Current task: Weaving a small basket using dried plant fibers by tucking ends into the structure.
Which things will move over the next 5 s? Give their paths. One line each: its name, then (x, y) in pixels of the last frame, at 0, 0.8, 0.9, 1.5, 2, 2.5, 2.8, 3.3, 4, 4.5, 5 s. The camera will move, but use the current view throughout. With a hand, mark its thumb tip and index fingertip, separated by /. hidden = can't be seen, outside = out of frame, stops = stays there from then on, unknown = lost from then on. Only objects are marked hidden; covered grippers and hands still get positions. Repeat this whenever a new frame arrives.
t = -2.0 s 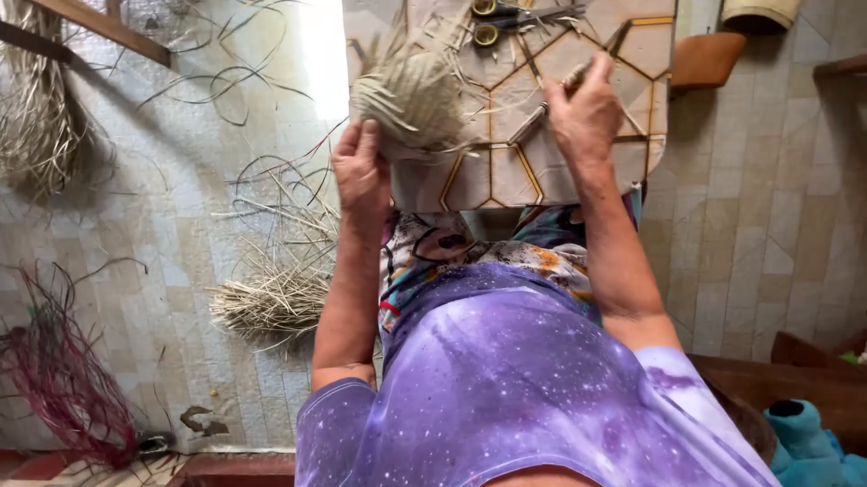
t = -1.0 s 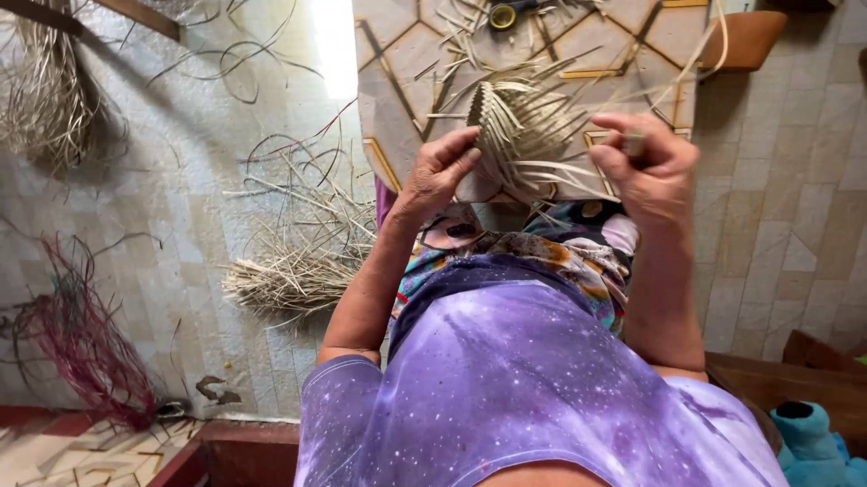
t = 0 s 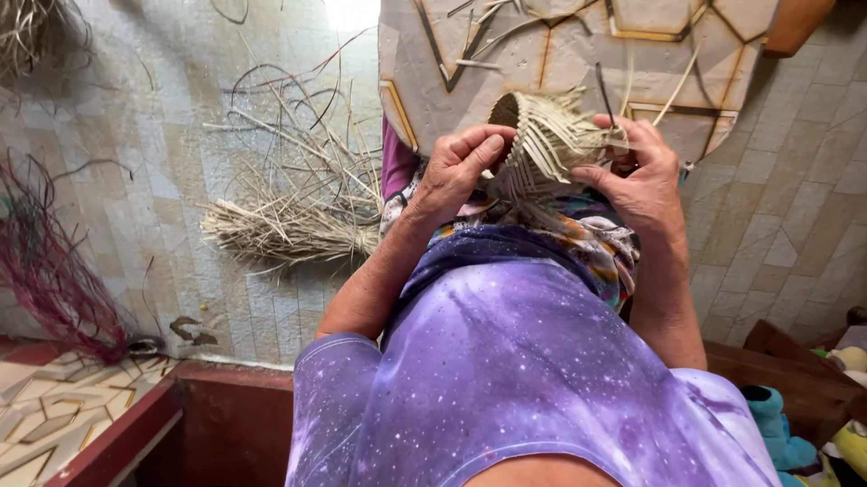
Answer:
small woven straw basket: (545, 145) (551, 132) (553, 127) (549, 124) (565, 144) (560, 139) (561, 137) (558, 133) (541, 132) (565, 127) (573, 135)
awl with wooden handle: (615, 135) (617, 160) (628, 159) (632, 133) (636, 113) (636, 126) (627, 127) (617, 157) (597, 143) (621, 180) (633, 120)
left hand: (501, 141)/(516, 137) (517, 165)/(523, 148) (513, 162)/(522, 140) (509, 157)/(507, 128) (517, 184)/(522, 166) (517, 178)/(516, 158) (514, 174)/(520, 142) (509, 164)/(508, 144) (505, 144)/(511, 109) (516, 150)/(517, 120) (524, 173)/(529, 153)
right hand: (567, 171)/(598, 118) (562, 181)/(605, 140) (571, 171)/(608, 144) (579, 201)/(630, 129) (615, 159)/(606, 147) (589, 181)/(612, 127) (580, 182)/(613, 123) (557, 194)/(607, 119) (545, 183)/(586, 117) (556, 201)/(657, 100) (634, 156)/(612, 139)

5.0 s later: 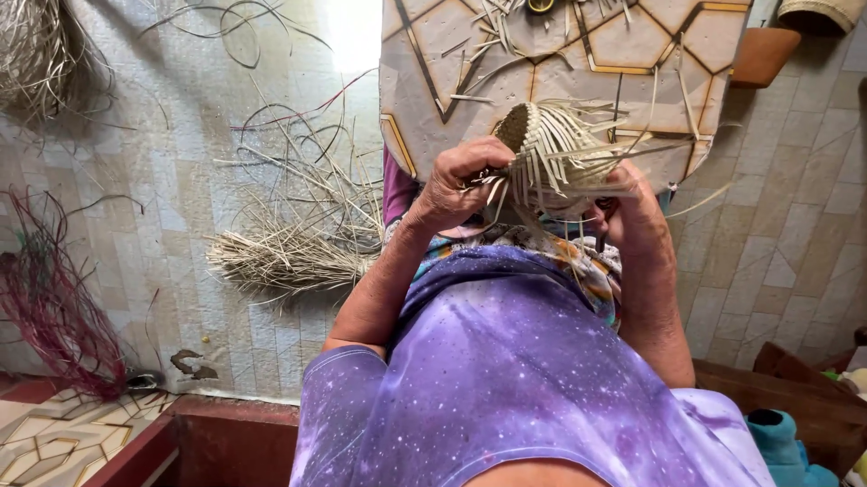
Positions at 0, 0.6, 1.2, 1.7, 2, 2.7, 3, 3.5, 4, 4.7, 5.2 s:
small woven straw basket: (558, 154) (544, 152) (543, 159) (543, 159) (544, 156) (546, 156) (538, 153) (548, 160) (553, 147) (558, 146) (561, 144)
awl with wooden handle: (612, 142) (607, 141) (601, 147) (600, 148) (610, 163) (568, 182) (606, 170) (601, 148) (617, 147) (619, 150) (626, 159)
left hand: (514, 187)/(518, 169) (514, 178)/(507, 159) (516, 170)/(510, 178) (507, 157)/(504, 169) (513, 166)/(511, 163) (517, 159)/(519, 161) (522, 174)/(514, 167) (522, 178)/(510, 173) (520, 176)/(509, 178) (525, 177)/(514, 175) (525, 175)/(526, 152)
right hand: (616, 174)/(595, 160) (581, 184)/(589, 148) (580, 182)/(582, 145) (567, 183)/(579, 136) (590, 170)/(604, 139) (554, 197)/(562, 210) (569, 171)/(571, 176) (599, 164)/(592, 178) (591, 172)/(598, 162) (580, 181)/(598, 154) (563, 201)/(614, 132)

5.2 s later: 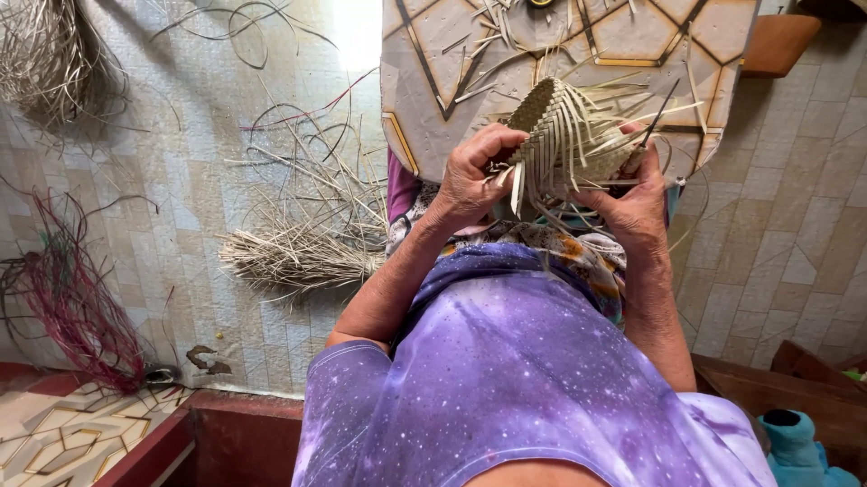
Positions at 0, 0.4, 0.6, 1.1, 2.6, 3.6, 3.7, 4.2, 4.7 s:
awl with wooden handle: (637, 154) (632, 160) (630, 163) (627, 154) (623, 172) (670, 200) (690, 197) (619, 141) (620, 145)
left hand: (532, 171)/(533, 147) (534, 169)/(530, 150) (534, 165)/(527, 158) (531, 175)/(524, 163) (528, 166)/(529, 150) (522, 182)/(526, 167) (522, 188)/(527, 177) (533, 186)/(538, 185) (527, 174)/(533, 149)
right hand: (571, 197)/(625, 127) (562, 204)/(621, 139) (557, 203)/(618, 150) (569, 203)/(601, 138) (556, 186)/(618, 124) (626, 194)/(721, 125) (683, 161)/(710, 120) (637, 149)/(599, 160) (616, 153)/(599, 154)

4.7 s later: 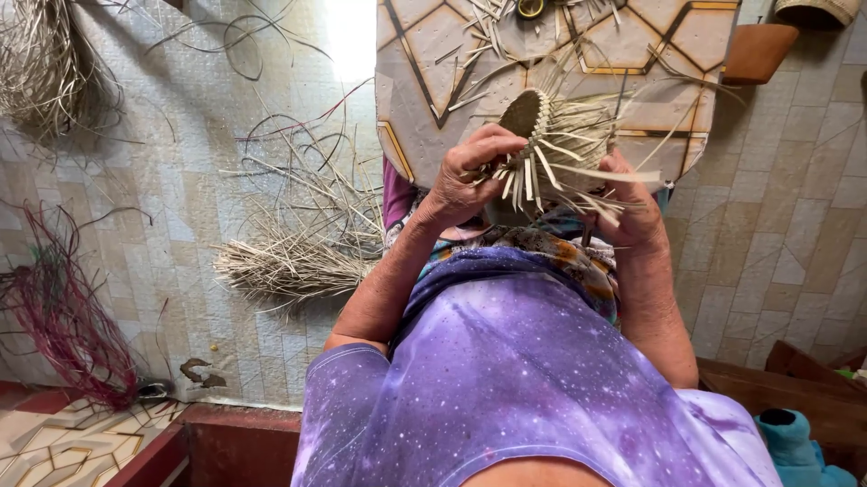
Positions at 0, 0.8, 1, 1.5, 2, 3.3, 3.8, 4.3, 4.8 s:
small woven straw basket: (555, 142) (558, 134) (548, 132) (409, 28) (454, 32) (409, 31) (431, 43) (551, 121) (525, 129)
awl with wooden handle: (611, 146) (626, 148) (639, 154) (671, 168) (719, 205) (558, 147) (766, 211) (817, 232) (563, 130)
left hand: (521, 176)/(526, 151) (523, 156)/(515, 157) (499, 153)/(501, 142) (353, 82)/(342, 68) (408, 98)/(404, 90) (341, 51)/(347, 24) (363, 58)/(378, 41) (532, 158)/(538, 146) (457, 113)/(487, 108)
right hand: (607, 154)/(591, 156) (564, 184)/(590, 150) (550, 187)/(595, 120) (645, 161)/(650, 146) (767, 153)/(764, 126) (534, 164)/(520, 147) (726, 202)/(721, 188) (829, 150)/(834, 136) (565, 133)/(558, 130)

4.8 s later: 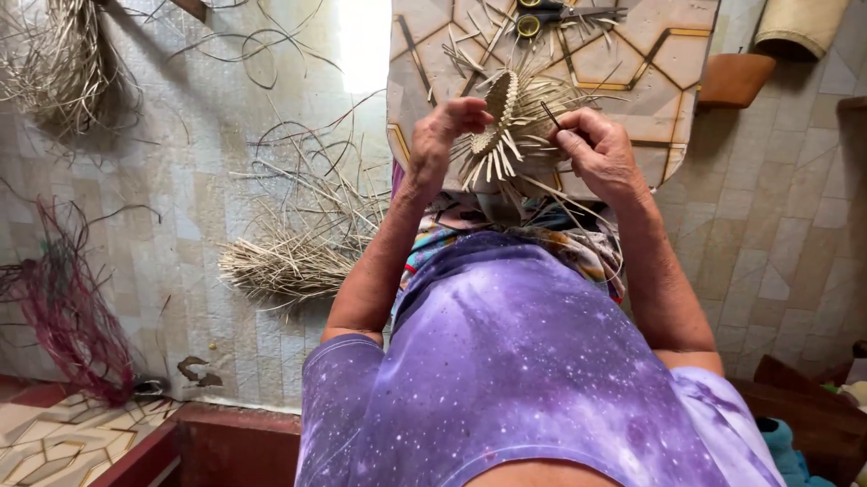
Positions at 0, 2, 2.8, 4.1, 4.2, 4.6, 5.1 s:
small woven straw basket: (522, 124) (543, 144) (524, 162) (519, 172) stops
awl with wooden handle: (558, 129) (813, 256) (640, 175) (635, 179) (638, 179) (639, 187) (637, 186)
left hand: (456, 106)/(485, 104) (509, 144)/(518, 131) (498, 153)/(503, 149) (492, 161)/(497, 164) (491, 161)/(497, 166) (493, 163)/(499, 168) (496, 166)/(499, 175)
right hand: (560, 132)/(553, 129) (688, 345)/(707, 315) (544, 160)/(526, 161) (534, 170)/(514, 161) (536, 171)/(516, 162) (534, 170)/(516, 165) (528, 171)/(537, 185)

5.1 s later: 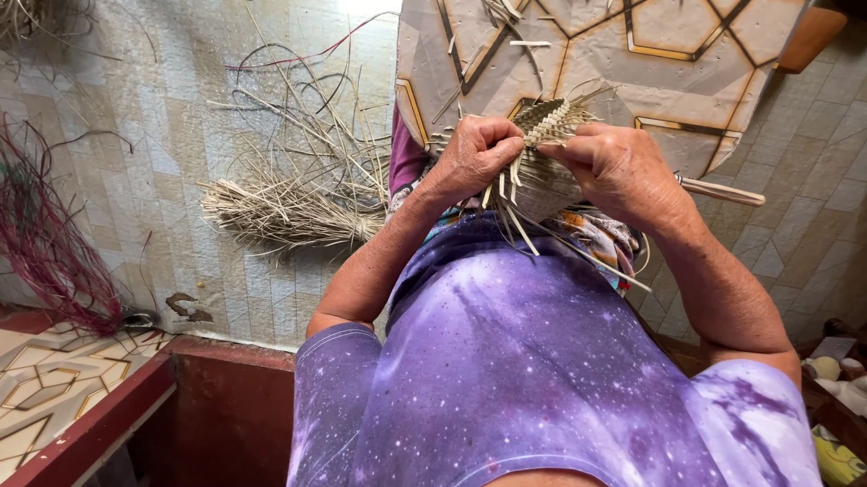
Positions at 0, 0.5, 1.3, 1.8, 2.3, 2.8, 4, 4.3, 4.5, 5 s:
left hand: (520, 145)/(522, 155) (522, 145)/(523, 157) (526, 157)/(528, 164) (522, 154)/(529, 157) (521, 160)/(526, 160) (541, 145)/(536, 142) (509, 123)/(510, 119) (527, 137)/(528, 114) (517, 126)/(524, 124) (499, 158)/(505, 150)
right hand: (558, 154)/(567, 171) (559, 162)/(553, 167) (559, 170)/(553, 157) (557, 171)/(552, 157) (554, 168)/(549, 157) (551, 169)/(545, 160) (548, 169)/(534, 152) (549, 172)/(534, 152) (542, 168)/(535, 156) (544, 165)/(536, 150)

